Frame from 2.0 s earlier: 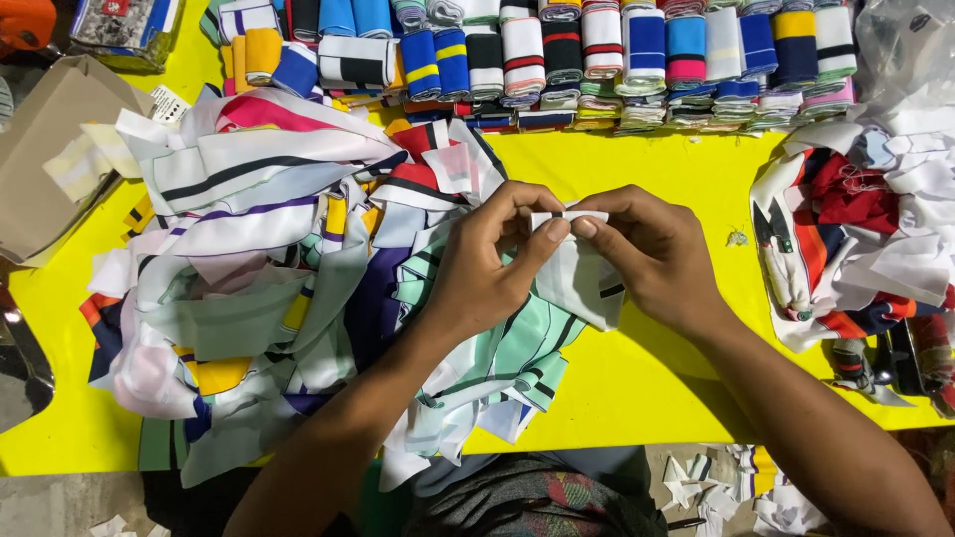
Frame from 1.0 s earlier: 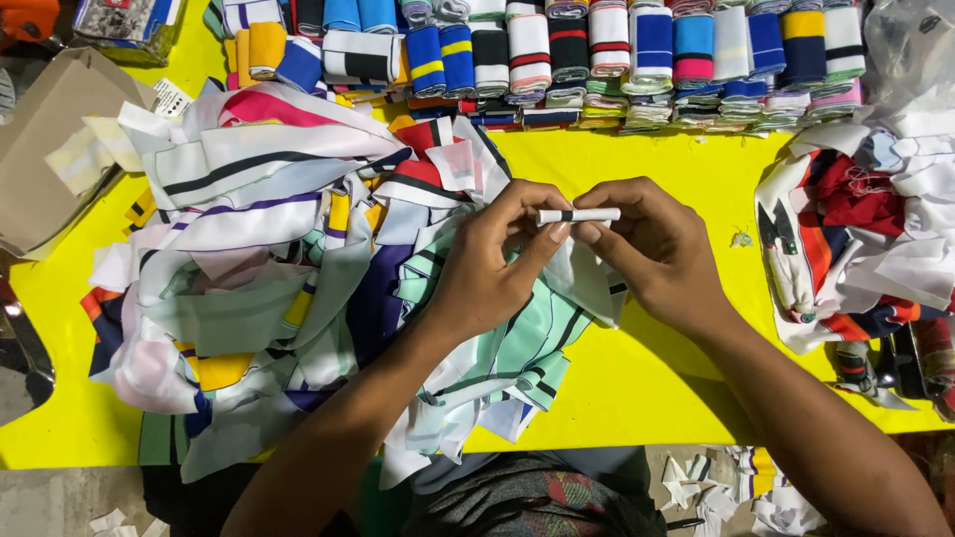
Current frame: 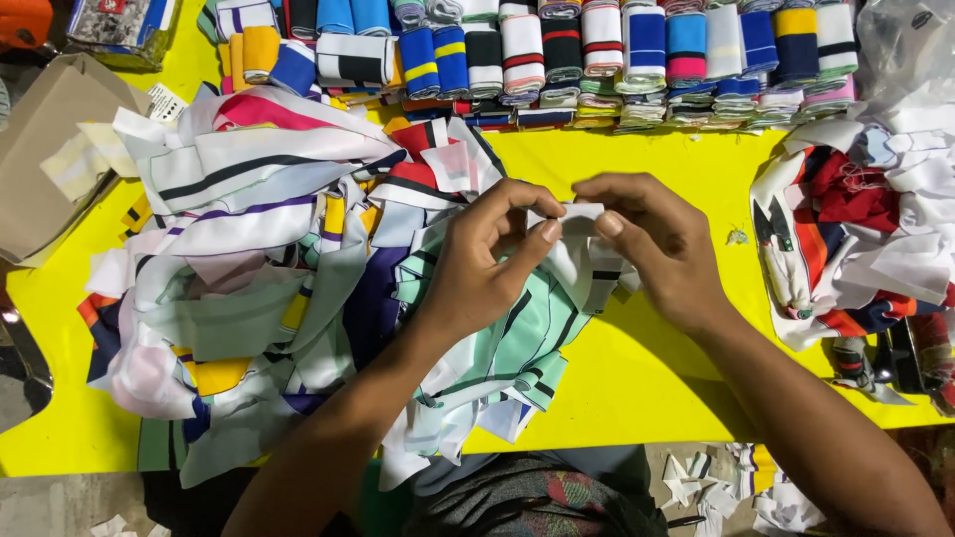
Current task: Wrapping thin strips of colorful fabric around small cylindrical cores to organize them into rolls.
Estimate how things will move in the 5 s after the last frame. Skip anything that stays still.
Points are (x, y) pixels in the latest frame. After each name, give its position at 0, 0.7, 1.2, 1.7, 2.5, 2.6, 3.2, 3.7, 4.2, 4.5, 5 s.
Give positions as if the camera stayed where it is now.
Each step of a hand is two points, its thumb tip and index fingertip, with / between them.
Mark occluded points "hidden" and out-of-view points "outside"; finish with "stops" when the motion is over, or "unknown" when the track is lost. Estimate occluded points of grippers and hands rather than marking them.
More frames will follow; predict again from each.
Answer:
right hand: (607, 218)/(580, 187) (595, 225)/(577, 211) (597, 224)/(581, 206) (597, 227)/(587, 202) (589, 228)/(576, 205) (593, 229)/(582, 209) (591, 232)/(580, 208) (596, 231)/(587, 206) (590, 226)/(579, 191) (588, 229)/(581, 204) (590, 228)/(577, 211)

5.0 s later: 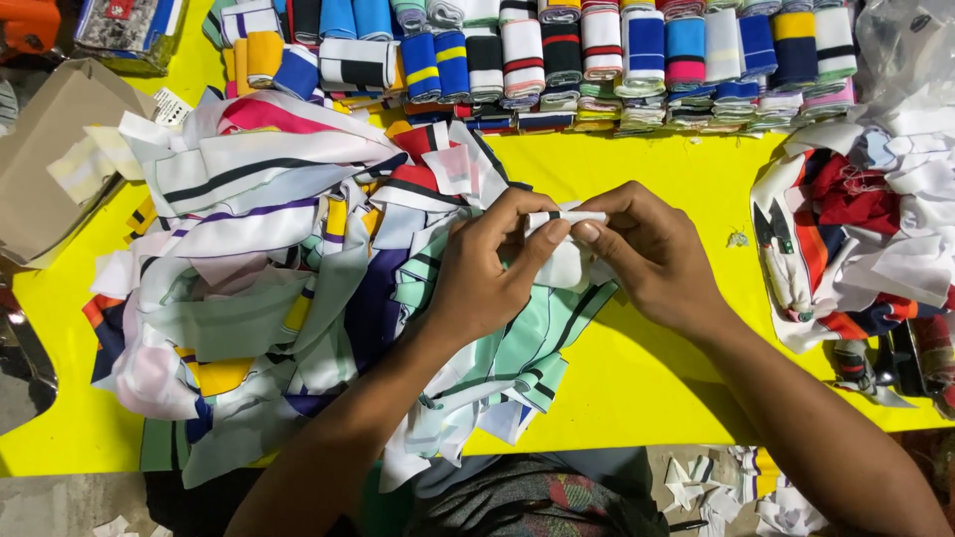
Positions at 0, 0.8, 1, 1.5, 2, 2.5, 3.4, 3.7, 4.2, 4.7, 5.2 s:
right hand: (587, 229)/(574, 212) (585, 234)/(574, 206) (588, 228)/(579, 200) (598, 234)/(577, 203) (585, 231)/(577, 203) (588, 239)/(574, 207) (584, 235)/(568, 217) (587, 226)/(555, 192) (591, 228)/(580, 206) (592, 231)/(583, 203) (597, 238)/(576, 195)

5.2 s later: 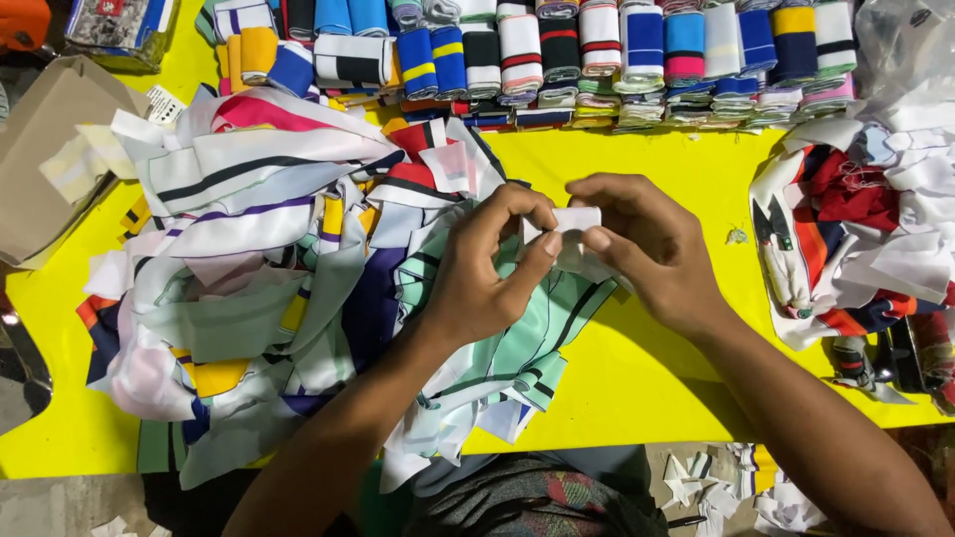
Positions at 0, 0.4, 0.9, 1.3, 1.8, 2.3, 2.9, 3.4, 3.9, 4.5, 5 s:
left hand: (555, 234)/(554, 222) (555, 229)/(558, 209) (551, 228)/(559, 210) (549, 228)/(562, 209) (554, 236)/(566, 220) (553, 227)/(557, 209) (552, 224)/(559, 206) (543, 228)/(556, 206) (547, 225)/(551, 203) (558, 229)/(559, 215) (549, 224)/(562, 204)

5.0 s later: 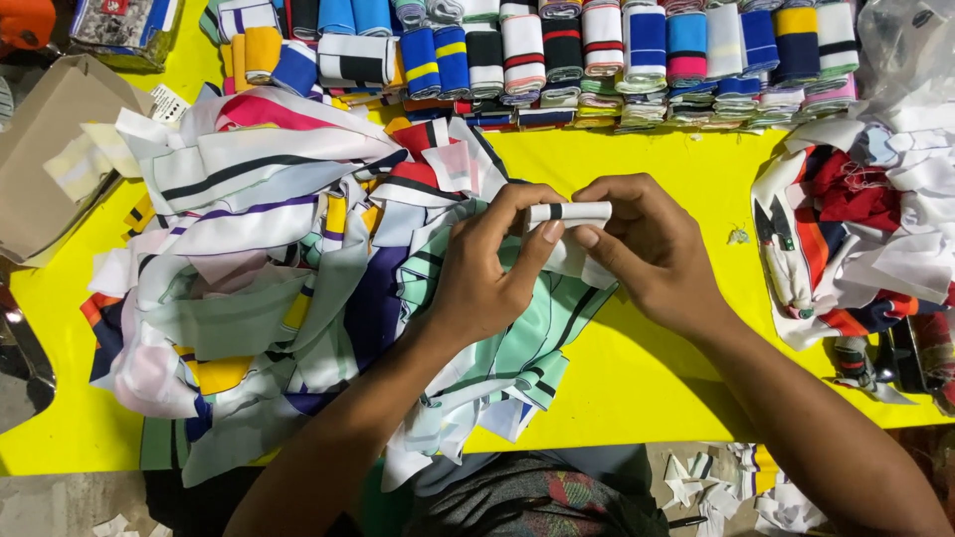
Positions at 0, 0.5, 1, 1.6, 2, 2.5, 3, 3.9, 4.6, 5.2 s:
white fabric strip roll with black stripe: (570, 213) (574, 222) (571, 215) (695, 151) (771, 113) (800, 102) (596, 214) (576, 229) (570, 220) (566, 212)
left hand: (550, 224)/(563, 205) (554, 241)/(565, 208) (563, 233)/(559, 194) (593, 287)/(565, 297) (594, 314)/(596, 286) (595, 327)/(589, 303) (577, 253)/(569, 192) (561, 242)/(563, 213) (560, 233)/(557, 211) (552, 221)/(561, 204)
right hand: (591, 232)/(582, 197) (597, 234)/(590, 205) (593, 232)/(579, 199) (716, 163)/(725, 152) (789, 139)/(799, 127) (817, 130)/(825, 121) (618, 218)/(618, 198) (594, 235)/(583, 214) (587, 232)/(575, 206) (591, 222)/(577, 191)

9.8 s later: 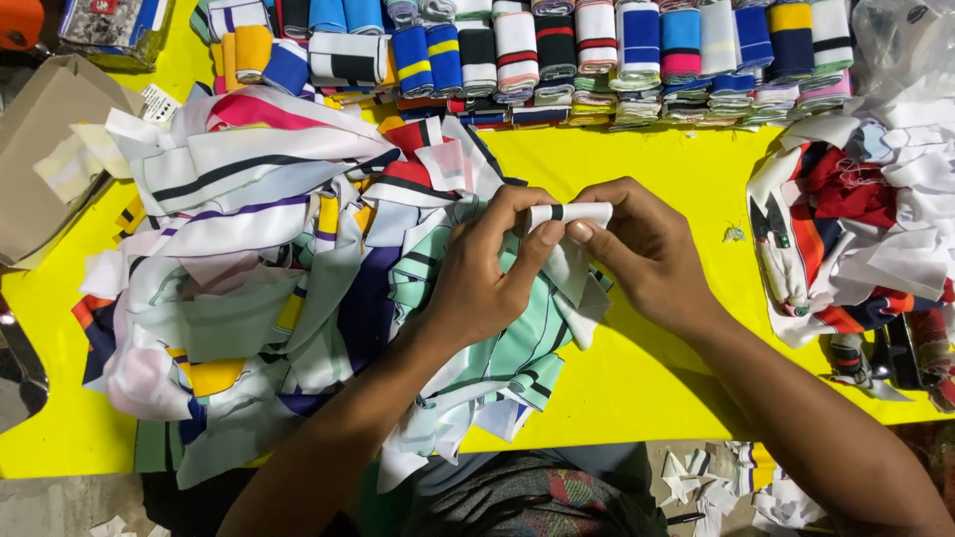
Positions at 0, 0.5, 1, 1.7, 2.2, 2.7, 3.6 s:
right hand: (582, 230)/(571, 206) (586, 231)/(577, 202) (586, 242)/(576, 204) (588, 222)/(563, 179) (590, 225)/(577, 196) (591, 222)/(583, 190) (582, 229)/(571, 187)

